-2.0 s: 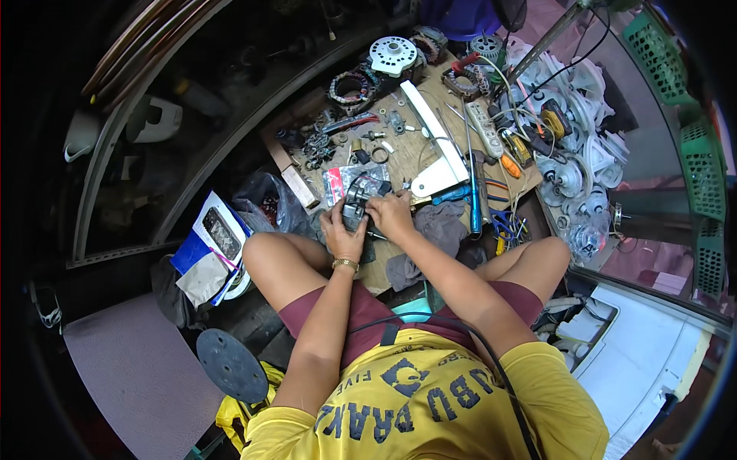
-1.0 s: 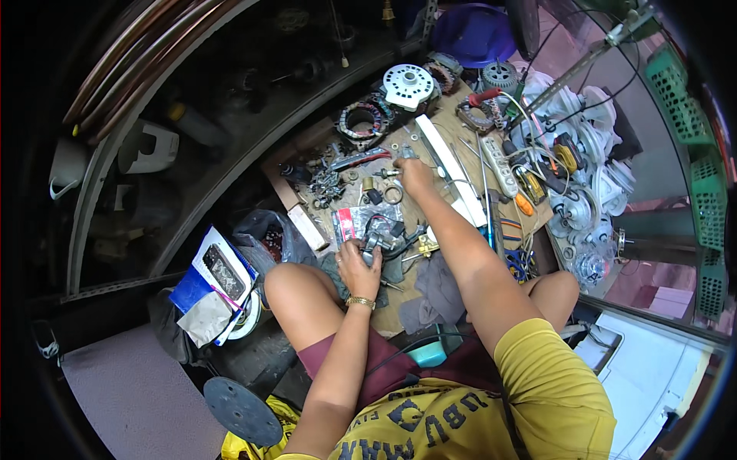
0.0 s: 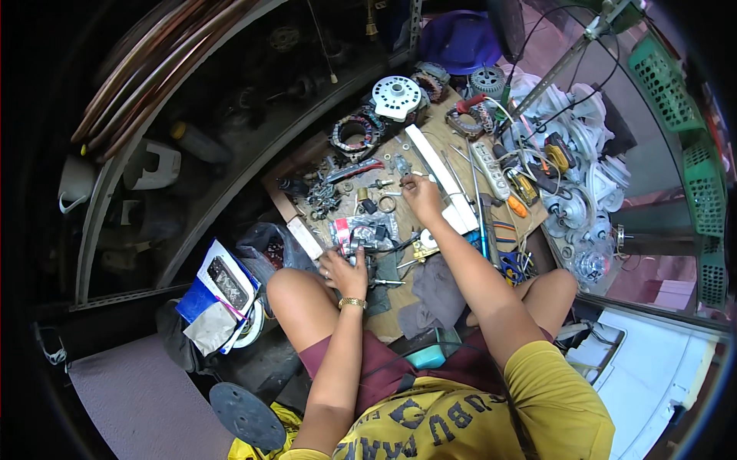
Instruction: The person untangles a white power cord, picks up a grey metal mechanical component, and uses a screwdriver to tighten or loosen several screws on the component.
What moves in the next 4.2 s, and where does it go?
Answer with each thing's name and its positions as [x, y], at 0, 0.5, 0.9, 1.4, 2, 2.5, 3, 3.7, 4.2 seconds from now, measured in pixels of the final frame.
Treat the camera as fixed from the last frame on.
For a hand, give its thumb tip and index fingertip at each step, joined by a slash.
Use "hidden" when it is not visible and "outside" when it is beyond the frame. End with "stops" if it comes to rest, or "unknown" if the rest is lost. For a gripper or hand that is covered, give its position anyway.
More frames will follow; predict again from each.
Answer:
grey metal fan motor: [351, 258] [358, 275] [358, 275] [358, 275] [358, 275] [358, 275] [357, 268] stops
small metal screw: [403, 184] [416, 262] [416, 297] [403, 317] [385, 273] [365, 241] [364, 243] [364, 236] [362, 246]
left hand: [360, 251]/[338, 249] [412, 269]/[413, 258] [411, 304]/[411, 297] [399, 319]/[406, 318] [375, 275]/[378, 274] [364, 252]/[359, 245] [365, 252]/[356, 251] [366, 251]/[354, 248] [364, 257]/[356, 253]
right hand: [403, 192]/[402, 181] [420, 271]/[415, 258] [431, 308]/[428, 302] [410, 328]/[406, 312] [385, 275]/[386, 271] [365, 245]/[366, 246] [363, 243]/[365, 247] [362, 242]/[364, 236] [364, 250]/[365, 246]

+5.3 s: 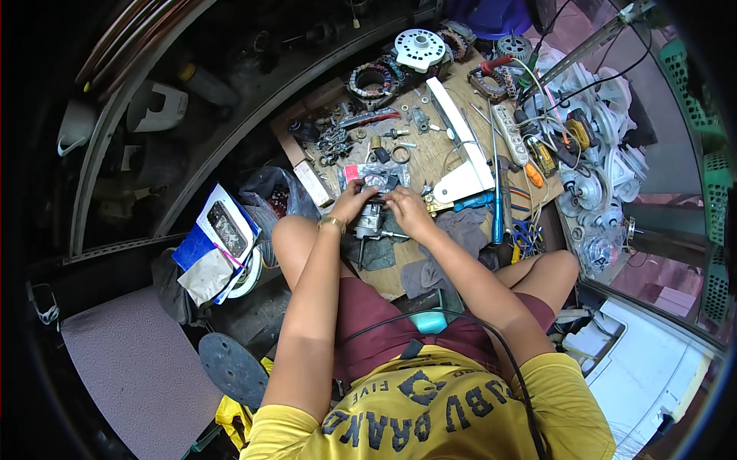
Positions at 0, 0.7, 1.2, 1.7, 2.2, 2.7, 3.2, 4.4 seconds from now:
left hand: [373, 187]/[362, 184] [376, 209]/[375, 199] [379, 221]/[375, 205] [384, 226]/[375, 205] [383, 225]/[375, 207] [383, 234]/[376, 206] [385, 234]/[376, 205] [377, 224]/[378, 211]
right hand: [389, 201]/[385, 199] [411, 212]/[405, 205] [396, 203]/[391, 194] [387, 212]/[387, 208] [390, 219]/[387, 214] [394, 227]/[389, 220] [392, 225]/[387, 218] [489, 219]/[512, 193]

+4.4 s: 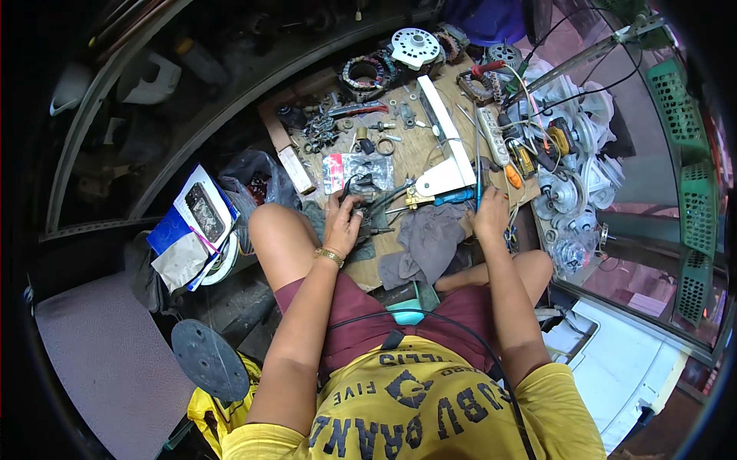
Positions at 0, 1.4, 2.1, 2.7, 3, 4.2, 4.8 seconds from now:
grey metal fan motor: [360, 214] [360, 208] [355, 206] [355, 207] [355, 206] [346, 203] [350, 200]
long blue-handled screwdriver: [479, 175] [471, 154] [455, 147] [450, 141] [447, 139] [393, 105] [395, 106]
left hand: [358, 214]/[359, 200] [374, 215]/[358, 200] [371, 212]/[352, 199] [370, 216]/[354, 212] [370, 216]/[355, 214] [371, 211]/[350, 202] [372, 210]/[346, 198]
right hand: [467, 214]/[490, 191] [533, 147]/[528, 129] [507, 128]/[501, 112] [501, 117]/[490, 100] [496, 112]/[486, 96] [416, 34]/[417, 35] [405, 35]/[402, 33]

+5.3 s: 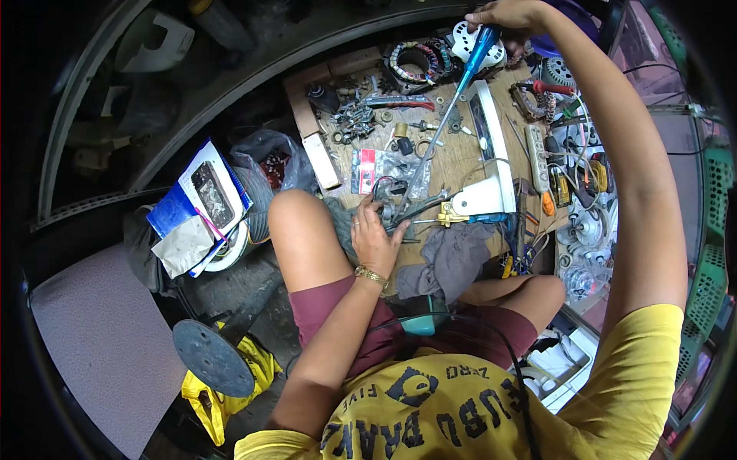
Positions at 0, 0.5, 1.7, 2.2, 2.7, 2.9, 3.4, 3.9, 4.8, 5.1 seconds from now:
long blue-handled screwdriver: [451, 108] [453, 107] [458, 106] [443, 107] [446, 105] [445, 105] [456, 109] [433, 101] [459, 124] [449, 118]
right hand: [474, 32]/[477, 38] [475, 36]/[467, 28] [477, 25]/[468, 21] [466, 25]/[460, 26] [462, 16]/[455, 25] [490, 38]/[477, 20] [495, 33]/[486, 30] [462, 16]/[456, 9] [495, 59]/[503, 54] [486, 84]/[482, 58]

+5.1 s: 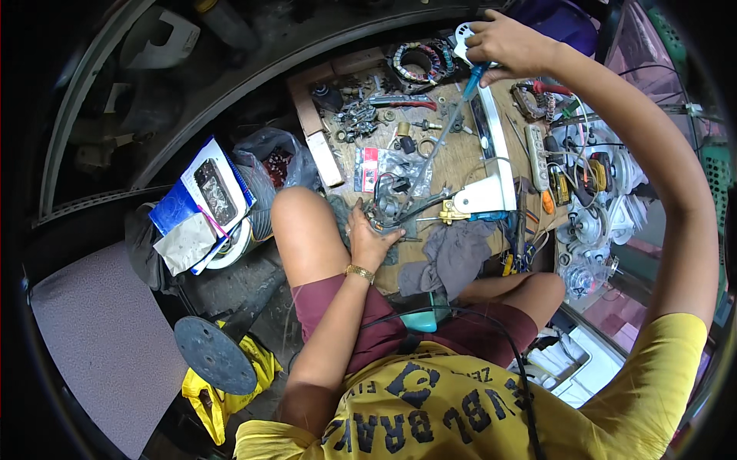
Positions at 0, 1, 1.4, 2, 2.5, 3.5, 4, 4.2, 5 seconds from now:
grey metal fan motor: [385, 213] [396, 210] [399, 204] [391, 216] [392, 216] [392, 218] [396, 214] [388, 211] [389, 215]
long blue-handled screwdriver: [454, 117] [463, 127] [460, 112] [470, 128] [469, 141] [470, 129] [485, 137] [547, 171] [542, 206]
left hand: [402, 235]/[360, 201] [411, 226]/[378, 187] [419, 187]/[418, 186] [400, 243]/[372, 209] [401, 244]/[376, 208] [403, 243]/[376, 207] [403, 240]/[378, 205] [396, 230]/[370, 197] [373, 186]/[353, 195]
right hand: [490, 85]/[486, 59] [458, 145]/[471, 128] [502, 77]/[484, 45] [507, 90]/[508, 68] [505, 120]/[508, 97] [477, 134]/[493, 116] [488, 145]/[502, 127] [552, 174]/[562, 173] [527, 194]/[532, 182]

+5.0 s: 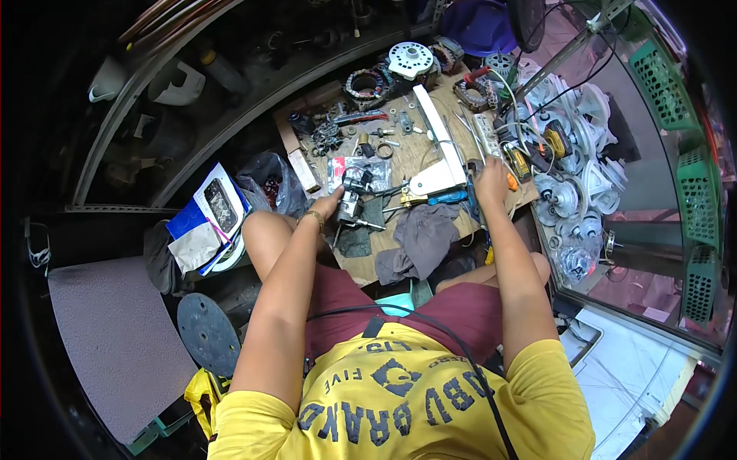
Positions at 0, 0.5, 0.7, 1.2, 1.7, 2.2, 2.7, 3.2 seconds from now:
grey metal fan motor: [350, 207] [343, 208] [341, 215] [258, 132] [278, 157] [274, 137] [268, 147] [291, 160]
white plastic fan stand housing: [441, 148] [436, 137] [438, 135] [446, 122] [407, 227] [406, 212] [400, 216] [400, 216]
yellowish plastic fan neck bracket: [411, 194] [407, 190] [408, 188] [397, 149] [389, 190] [395, 175] [401, 192] [430, 187]
left hand: [336, 187]/[325, 202] [343, 186]/[347, 198] [336, 197]/[337, 198] [236, 167]/[234, 124] [250, 176]/[246, 148] [249, 156]/[237, 132] [253, 163]/[241, 146] [282, 174]/[269, 161]
right hand: [475, 167]/[477, 156] [427, 190]/[406, 176] [428, 184]/[407, 172] [411, 186]/[391, 115] [391, 226]/[376, 154] [395, 201]/[390, 188] [396, 242]/[403, 204] [444, 204]/[450, 167]

